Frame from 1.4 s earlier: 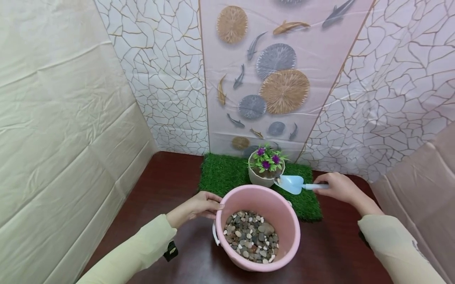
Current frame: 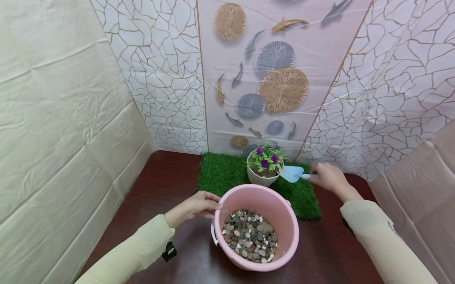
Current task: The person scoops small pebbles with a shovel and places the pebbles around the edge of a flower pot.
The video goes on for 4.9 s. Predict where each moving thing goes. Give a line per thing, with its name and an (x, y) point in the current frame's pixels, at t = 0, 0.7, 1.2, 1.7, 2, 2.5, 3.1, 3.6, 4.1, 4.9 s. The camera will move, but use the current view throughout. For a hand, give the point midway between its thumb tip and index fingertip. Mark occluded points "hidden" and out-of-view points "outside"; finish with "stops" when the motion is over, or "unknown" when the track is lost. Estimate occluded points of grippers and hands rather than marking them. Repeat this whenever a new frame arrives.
light blue shovel: (298, 174) (296, 170) (296, 169) (299, 169) (301, 170) (304, 172) (306, 173) (305, 174) (291, 180) (273, 196)
right hand: (313, 179) (310, 174) (312, 173) (316, 174) (317, 174) (320, 175) (322, 175) (321, 177) (310, 183) (294, 196)

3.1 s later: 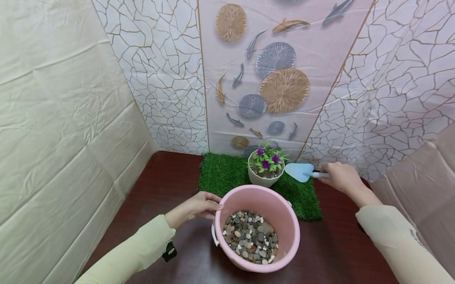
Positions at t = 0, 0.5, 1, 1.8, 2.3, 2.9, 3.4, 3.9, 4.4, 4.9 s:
light blue shovel: (307, 174) (306, 175) (292, 180) (274, 197) (267, 212) (261, 220) (259, 221) (256, 227) (254, 229) (250, 229)
right hand: (323, 176) (322, 178) (311, 184) (295, 196) (287, 211) (282, 217) (277, 217) (276, 219) (274, 225) (270, 224)

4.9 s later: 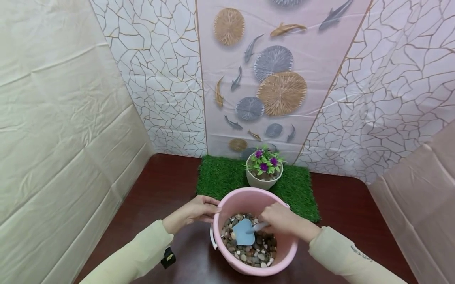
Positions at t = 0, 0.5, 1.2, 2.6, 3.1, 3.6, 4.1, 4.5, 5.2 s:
light blue shovel: (249, 231) (246, 225) (252, 218) (274, 201) (286, 195) (299, 189) (305, 188) (307, 184) (305, 181)
scoop of small pebbles: hidden (226, 227) (231, 219) (251, 199) (262, 190) (276, 183) (283, 181) (286, 177) (286, 174)
right hand: (268, 226) (265, 220) (272, 216) (294, 200) (305, 196) (317, 192) (322, 190) (323, 188) (319, 184)

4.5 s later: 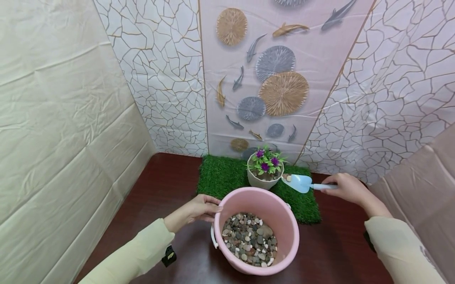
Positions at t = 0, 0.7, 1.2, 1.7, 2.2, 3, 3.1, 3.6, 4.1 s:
light blue shovel: (309, 185) (306, 181) (303, 178) (299, 173) (294, 169) (298, 170) (299, 170) (305, 173) (306, 175)
scoop of small pebbles: (287, 177) (287, 174) (285, 171) (282, 168) hidden hidden hidden hidden hidden
right hand: (324, 189) (321, 184) (317, 181) (312, 177) (307, 173) (311, 172) (313, 172) (320, 176) (322, 178)

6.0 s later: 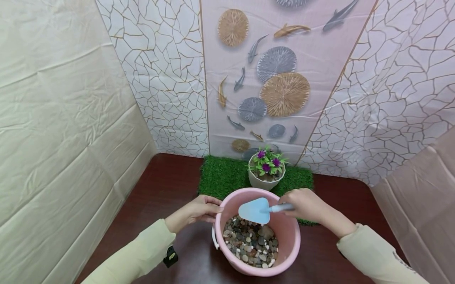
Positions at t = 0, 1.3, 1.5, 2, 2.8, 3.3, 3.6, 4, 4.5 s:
light blue shovel: (264, 211) (257, 221) (253, 225) (253, 225) (246, 232) (247, 230) (251, 225) (254, 220) (258, 213)
scoop of small pebbles: hidden hidden hidden hidden (229, 236) (229, 234) (231, 229) (234, 223) (237, 215)
right hand: (286, 208) (276, 217) (272, 219) (270, 221) (265, 227) (268, 225) (271, 221) (274, 216) (278, 210)

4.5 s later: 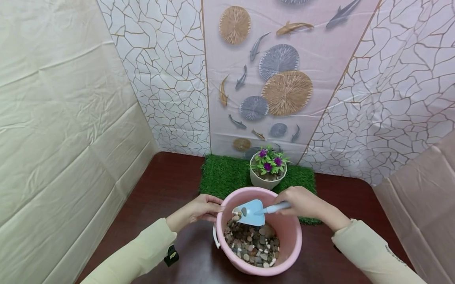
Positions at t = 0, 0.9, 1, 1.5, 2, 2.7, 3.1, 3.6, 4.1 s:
light blue shovel: (259, 212) (273, 201) (276, 199) (287, 193) (298, 190) (307, 185) (308, 182) (307, 176) (305, 173)
scoop of small pebbles: (238, 215) (250, 200) (253, 198) (264, 190) (275, 185) (287, 180) (288, 176) (289, 172) (289, 169)
right hand: (280, 209) (293, 200) (295, 198) (305, 194) (314, 192) (323, 189) (322, 185) (320, 178) (319, 175)

